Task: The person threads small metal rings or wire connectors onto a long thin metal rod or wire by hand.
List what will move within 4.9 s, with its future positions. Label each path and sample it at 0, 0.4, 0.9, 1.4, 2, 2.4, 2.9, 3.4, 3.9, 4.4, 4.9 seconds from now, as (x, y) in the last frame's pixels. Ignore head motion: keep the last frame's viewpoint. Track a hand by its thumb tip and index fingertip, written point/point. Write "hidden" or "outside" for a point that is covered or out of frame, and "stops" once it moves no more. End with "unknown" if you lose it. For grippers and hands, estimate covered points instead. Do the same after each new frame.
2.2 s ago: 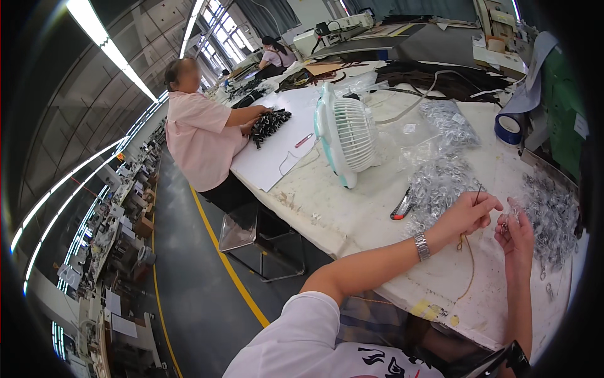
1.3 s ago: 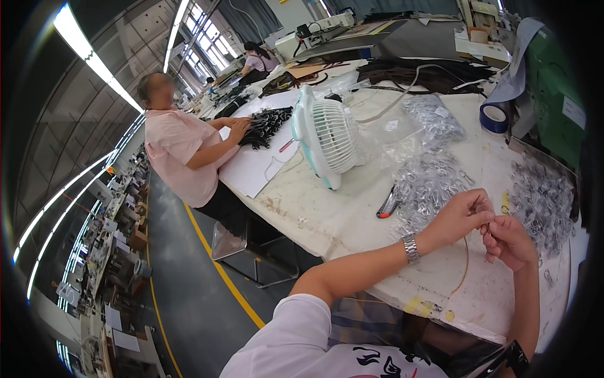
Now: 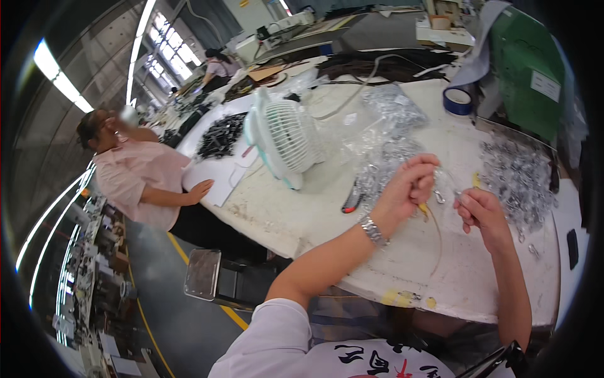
thin pointed metal tool with yellow cord: (422, 194) (431, 188) (424, 173) (415, 158) (407, 154) (417, 164) (428, 176) (429, 184) (419, 174) (428, 182) (438, 194)
silver snap hook in clear sleeve: hidden hidden hidden hidden (434, 159) (440, 181) (444, 202) (447, 202) (444, 195) (453, 195) (462, 198)
left hand: (434, 172)/(438, 168) (442, 191)/(452, 183) (443, 196)/(452, 187) (423, 157)/(432, 158) (414, 151)/(420, 151) (434, 166)/(433, 167) (444, 184)/(439, 186) (443, 199)/(442, 195) (436, 178)/(431, 187) (446, 194)/(444, 200) (453, 207)/(454, 214)
right hand: (464, 195)/(458, 208) (457, 193)/(451, 205) (454, 196)/(449, 207) (514, 158)/(504, 156) (436, 164)/(441, 159) (448, 189)/(452, 183) (450, 211)/(447, 209) (445, 208)/(442, 210) (452, 202)/(446, 204) (465, 191)/(460, 196) (473, 184)/(469, 191)

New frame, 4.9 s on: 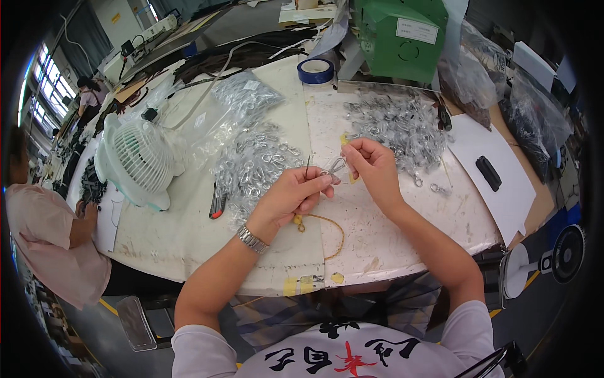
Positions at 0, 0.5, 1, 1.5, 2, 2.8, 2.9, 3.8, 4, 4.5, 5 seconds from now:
thin pointed metal tool with yellow cord: (307, 171) (304, 168) (298, 161) (314, 164) (309, 163) (305, 160) (310, 160) (328, 171) (325, 172) (322, 173) (330, 174)
silver snap hook in clear sleeve: (336, 166) (333, 168) (328, 167) (337, 183) (332, 180) (333, 188) (335, 189) (340, 168) (346, 174) (344, 168) (353, 172)
left hand: (328, 179)/(332, 185) (325, 173)/(329, 181) (320, 170)/(319, 172) (330, 174)/(330, 172) (324, 170)/(320, 175) (327, 171)/(327, 174) (329, 170)/(327, 173) (342, 177)/(342, 169) (341, 174)/(345, 176) (343, 181)/(344, 188) (350, 183)/(348, 188)
right hand: (345, 150)/(343, 157) (342, 156)/(332, 162) (337, 165)/(331, 167) (337, 182)/(334, 187) (334, 180)/(336, 186) (332, 186)/(330, 196) (333, 188)/(330, 199) (343, 156)/(326, 162) (349, 156)/(333, 162) (353, 151)/(339, 156) (359, 157)/(343, 164)

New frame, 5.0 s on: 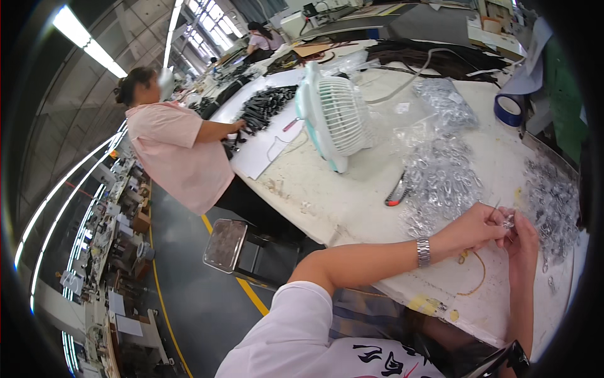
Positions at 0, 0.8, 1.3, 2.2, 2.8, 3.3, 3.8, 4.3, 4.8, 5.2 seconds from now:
thin pointed metal tool with yellow cord: (492, 214) (470, 191) (470, 200) (472, 191) (474, 196) (476, 209) (467, 183) (456, 160) (465, 166) (473, 178)
silver snap hook in clear sleeve: (508, 221) (487, 204) (494, 210) (486, 223) (488, 214) (488, 210) (488, 211) hidden hidden hidden
silver snap hook in clear sleeve: hidden hidden hidden hidden hidden hidden hidden (471, 199) (486, 190) (486, 204)
left hand: (502, 230)/(498, 234) (487, 206)/(488, 210) (487, 212)/(489, 200) (489, 208)/(488, 213) (492, 213)/(493, 211) (485, 211)/(495, 207) (484, 210)/(488, 206) (462, 162)/(467, 167) (476, 171)/(476, 173) (484, 193)/(479, 195)
right hand: (518, 210)/(503, 210) (519, 201)/(505, 202) (514, 204)/(499, 203) (490, 221)/(485, 204) (497, 219)/(484, 225) (496, 217)/(488, 219) (496, 215)/(487, 219) (484, 205)/(487, 191) (489, 201)/(488, 199) (490, 210)/(481, 223)

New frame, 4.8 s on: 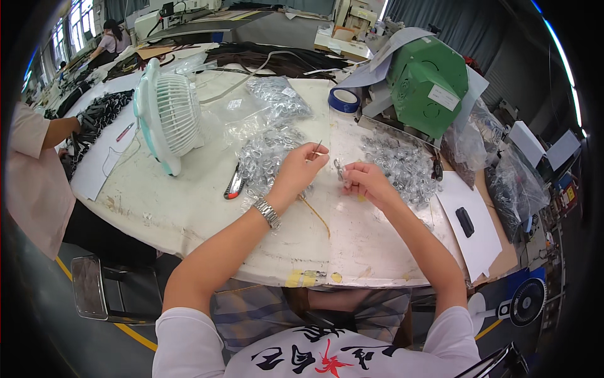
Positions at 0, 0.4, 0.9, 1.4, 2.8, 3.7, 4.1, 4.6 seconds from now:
thin pointed metal tool with yellow cord: (314, 152) (324, 161) (327, 165) (338, 182) (335, 185) (325, 170) (317, 167) (334, 185)
silver snap hook in clear sleeve: (339, 170) (342, 181) (346, 186) (347, 196) (357, 187) (351, 179) (347, 180) (358, 185)
left hand: (327, 155)/(327, 157) (337, 172)/(332, 175) (340, 175)/(335, 181) (342, 187)/(332, 188) (355, 196)/(355, 201) (344, 180)/(344, 181) (341, 176)/(344, 176) (351, 190)/(350, 177)
right hand: (344, 179)/(342, 178) (346, 186)/(340, 198) (352, 181)/(347, 193) (346, 195)/(340, 202) (367, 174)/(346, 175) (375, 172)/(356, 174) (372, 174)/(353, 176) (368, 177)/(348, 177)

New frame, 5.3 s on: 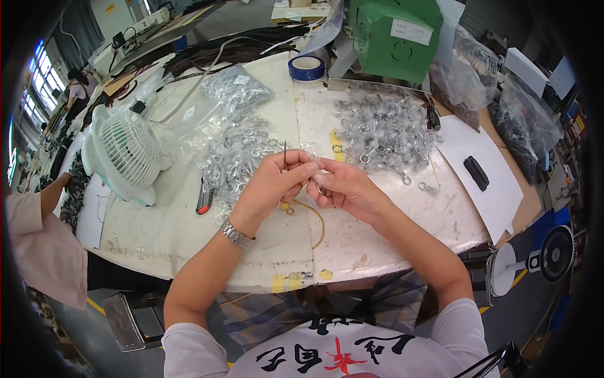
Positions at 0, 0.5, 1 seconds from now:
thin pointed metal tool with yellow cord: (285, 158) (290, 168) (304, 168)
silver snap hook in clear sleeve: (320, 181) (311, 174) (314, 165)
right hand: (320, 172)/(302, 165) (316, 184)/(316, 191) (323, 174)/(315, 184)

